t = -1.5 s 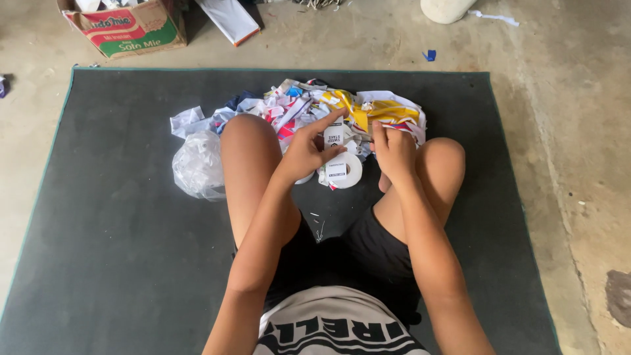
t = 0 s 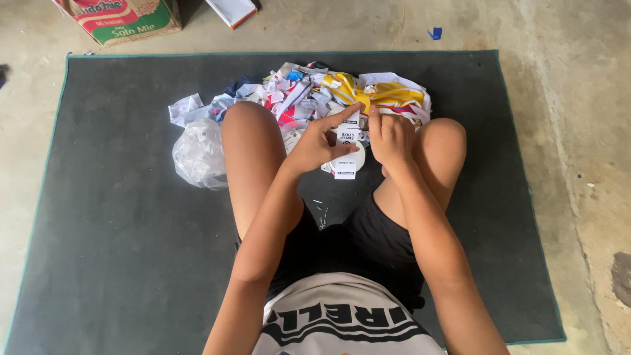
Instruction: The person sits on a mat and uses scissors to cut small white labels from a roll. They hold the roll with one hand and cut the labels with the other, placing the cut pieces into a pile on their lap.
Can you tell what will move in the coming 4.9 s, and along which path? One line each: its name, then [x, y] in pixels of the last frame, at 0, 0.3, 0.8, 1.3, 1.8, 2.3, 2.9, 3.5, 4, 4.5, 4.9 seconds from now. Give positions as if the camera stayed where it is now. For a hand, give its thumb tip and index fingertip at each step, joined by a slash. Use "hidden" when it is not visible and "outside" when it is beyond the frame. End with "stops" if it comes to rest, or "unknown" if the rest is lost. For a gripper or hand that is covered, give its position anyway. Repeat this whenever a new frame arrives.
black thread snips with red and green handles: [365, 129] [364, 129] [364, 131] [363, 129] [364, 131] [362, 131] [362, 130] [361, 131] [374, 126] [375, 115] [410, 102]
white printed label strip from a roll: [347, 144] [346, 144] [346, 144] [346, 144] [346, 144] [346, 144] [346, 145] [346, 145] [343, 143] [349, 129] [377, 108]
small white printed label: hidden hidden hidden hidden hidden hidden hidden hidden hidden [344, 157] [332, 141]
left hand: [355, 150]/[359, 107] [354, 149]/[358, 107] [354, 150]/[358, 109] [355, 150]/[359, 107] [357, 151]/[361, 107] [355, 151]/[359, 107] [355, 152]/[359, 109] [356, 152]/[360, 109] [355, 148]/[357, 97] [360, 153]/[362, 103] [338, 129]/[340, 116]
right hand: [377, 108]/[377, 136] [373, 107]/[374, 136] [374, 106]/[374, 135] [374, 106]/[375, 135] [373, 107]/[377, 135] [372, 108]/[377, 135] [371, 108]/[376, 132] [370, 108]/[374, 131] [382, 100]/[377, 131] [354, 120]/[362, 129] [383, 104]/[385, 105]

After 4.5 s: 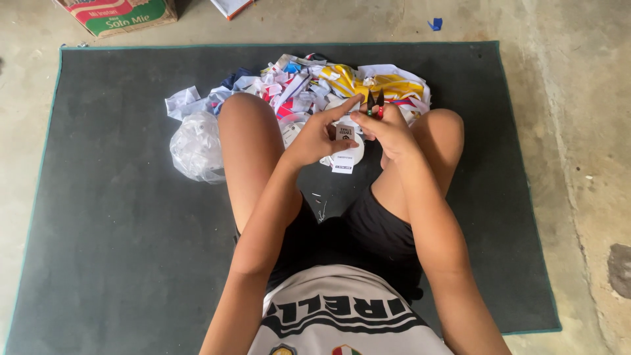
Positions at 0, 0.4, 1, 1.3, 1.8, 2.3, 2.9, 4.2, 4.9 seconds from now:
black thread snips with red and green handles: [375, 106] [410, 93] [420, 94] [426, 94] [429, 97] [384, 103] [370, 127] [382, 124] [377, 117]
white printed label strip from a roll: [348, 120] [376, 99] [384, 99] [382, 97] [391, 100] [358, 105] [345, 115] [340, 127] [345, 125]
small white printed label: [343, 149] [331, 132] [298, 127] hidden hidden hidden hidden hidden hidden
left hand: [359, 144]/[361, 94] [337, 120]/[339, 107] [306, 108]/[299, 107] [303, 111]/[290, 116] [302, 120]/[298, 123] [362, 131]/[352, 93] [324, 114]/[328, 84] [346, 131]/[339, 87] [350, 135]/[347, 95]
right hand: [353, 111]/[361, 120] [382, 94]/[385, 95] [393, 93]/[396, 96] [398, 93]/[401, 96] [402, 96]/[405, 99] [361, 110]/[365, 108] [343, 137]/[350, 135] [388, 101]/[377, 127] [387, 100]/[381, 120]

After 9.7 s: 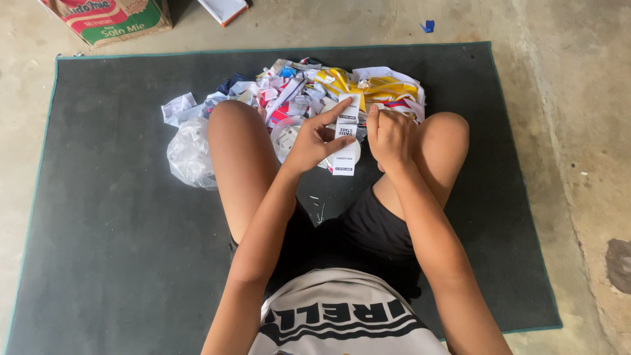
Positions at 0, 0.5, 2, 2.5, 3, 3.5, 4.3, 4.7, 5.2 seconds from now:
black thread snips with red and green handles: [362, 125] [362, 125] [364, 120] [381, 104] [405, 95] [404, 96] [400, 95] [398, 99] [394, 103]
white printed label strip from a roll: [345, 138] [345, 137] [342, 132] [354, 114] [371, 114] [372, 114] [369, 114] [368, 116] [364, 119]
small white printed label: hidden hidden hidden [349, 156] [340, 127] [324, 115] [323, 120] [310, 121] [302, 125]
left hand: [350, 141]/[348, 102] [349, 139]/[347, 102] [347, 137]/[341, 97] [354, 147]/[353, 107] [346, 128]/[338, 107] [327, 112]/[327, 106] [318, 114]/[316, 105] [313, 115]/[315, 111] [303, 122]/[301, 118]
right hand: [374, 106]/[377, 131] [374, 106]/[377, 129] [379, 102]/[378, 124] [360, 115]/[364, 114] [382, 102]/[384, 103] [382, 102]/[385, 102] [380, 103]/[382, 101] [377, 106]/[380, 107] [372, 110]/[374, 107]

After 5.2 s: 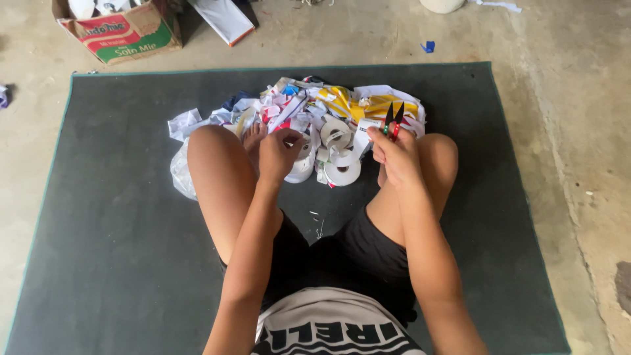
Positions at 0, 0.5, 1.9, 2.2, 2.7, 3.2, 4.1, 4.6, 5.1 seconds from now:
black thread snips with red and green handles: [392, 122] [385, 135] [367, 128] [354, 129] [355, 154] [363, 151] [366, 130] [361, 133] [358, 133]
white printed label strip from a roll: [363, 137] [358, 139] [342, 134] [327, 120] [338, 136] [329, 140] [336, 143] [338, 144] [341, 144]
left hand: [303, 139]/[302, 135] [289, 147]/[287, 148] [333, 102]/[331, 93] [329, 110]/[333, 87] [335, 130]/[335, 106] [330, 133]/[328, 109] [342, 141]/[338, 104] [342, 148]/[343, 113] [343, 148]/[343, 114]
right hand: [371, 129]/[373, 126] [362, 140]/[365, 141] [345, 137]/[347, 135] [331, 130]/[343, 136] [333, 161]/[346, 163] [346, 152]/[348, 149] [378, 112]/[373, 135] [373, 117]/[373, 139] [371, 118]/[373, 140]

